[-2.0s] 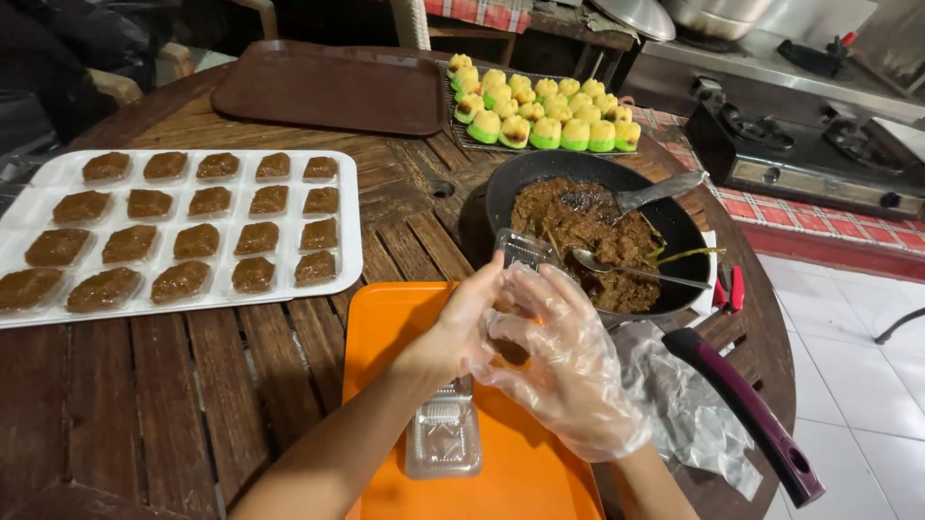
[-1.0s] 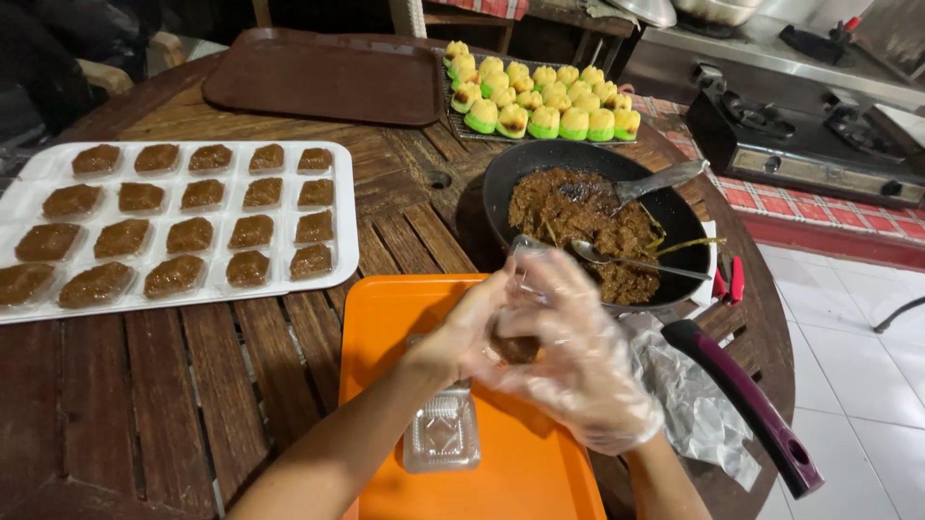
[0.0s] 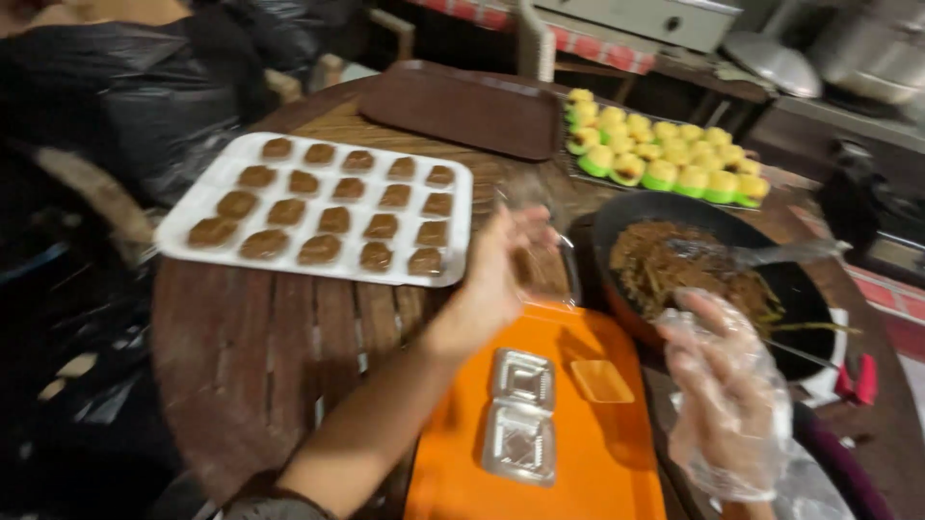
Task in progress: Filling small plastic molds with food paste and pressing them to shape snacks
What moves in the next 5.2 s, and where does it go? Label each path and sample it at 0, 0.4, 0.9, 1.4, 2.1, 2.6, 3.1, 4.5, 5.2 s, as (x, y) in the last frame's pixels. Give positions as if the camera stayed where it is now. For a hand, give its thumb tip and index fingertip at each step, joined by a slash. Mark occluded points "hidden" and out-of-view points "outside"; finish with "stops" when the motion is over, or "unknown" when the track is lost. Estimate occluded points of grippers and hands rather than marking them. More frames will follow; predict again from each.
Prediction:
small clear clamshell container of brown paste: (538, 253) (294, 247) (264, 310) (399, 311) (511, 225) (506, 231) stops
white tray of packed brown snacks: (327, 207) (327, 207) (327, 207) (327, 207) (327, 207) (327, 207) (326, 206) (287, 234) (296, 223)
left hand: (503, 206)/(541, 214) (247, 209)/(284, 200) (215, 265)/(259, 267) (388, 253)/(411, 271) (493, 211)/(493, 214) (441, 281)/(442, 290) (333, 269)/(342, 271) (205, 284)/(188, 277) (213, 255)/(193, 242)
right hand: (680, 351)/(671, 329) (673, 349)/(669, 332) (674, 346)/(671, 327) (684, 340)/(681, 320) (678, 341)/(686, 322) (696, 342)/(706, 318) (692, 339)/(693, 319) (700, 334)/(706, 312) (713, 324)/(718, 309)

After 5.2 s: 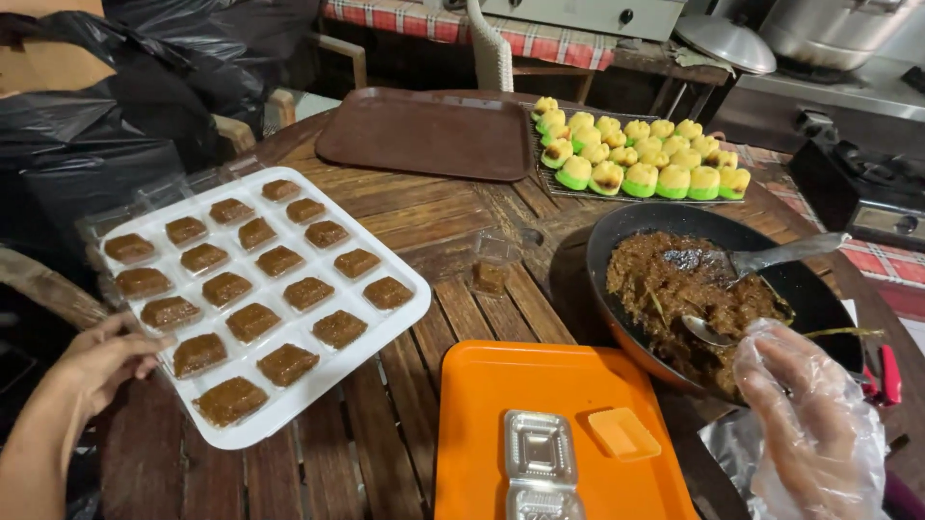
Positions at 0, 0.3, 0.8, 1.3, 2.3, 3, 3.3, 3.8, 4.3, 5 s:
white tray of packed brown snacks: (260, 293) (270, 288) (275, 271) (270, 277) (278, 277) (274, 277) (273, 278) (274, 277) (265, 302) (257, 261)
left hand: (170, 345)/(144, 335) (173, 326)/(163, 299) (143, 295)/(132, 272) (389, 351)/(361, 345) (414, 310)/(406, 308) (424, 299)/(409, 281) (419, 294)/(404, 282) (420, 291)/(413, 275) (399, 336)/(398, 334) (346, 324)/(362, 321)
right hand: (747, 376)/(748, 354) (742, 375)/(743, 350) (736, 378)/(739, 347) (719, 377)/(730, 352) (716, 385)/(724, 353) (714, 391)/(724, 350) (711, 388)/(722, 349) (714, 389)/(725, 350) (715, 386)/(726, 348) (713, 389)/(736, 361)

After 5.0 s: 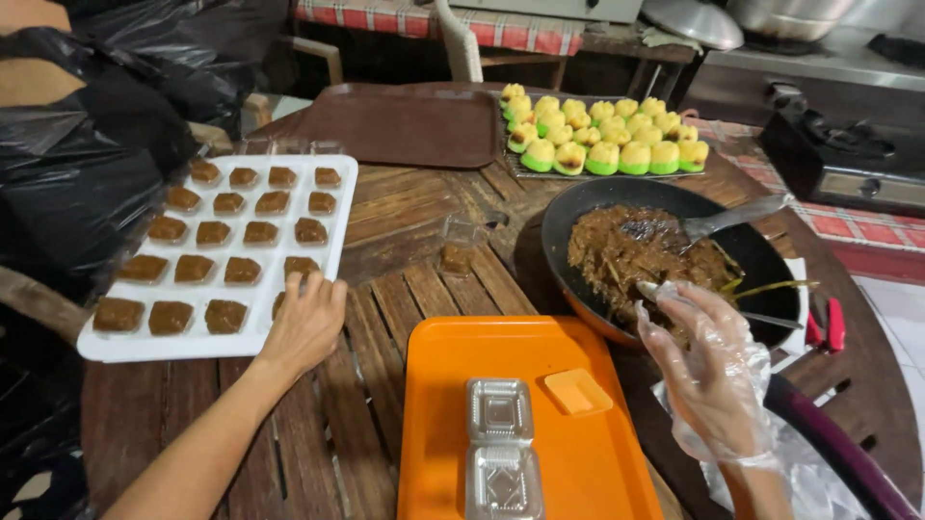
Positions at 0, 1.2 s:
small clear clamshell container of brown paste: (458, 247) (389, 208)
left hand: (320, 306)/(335, 302) (423, 240)/(424, 212)

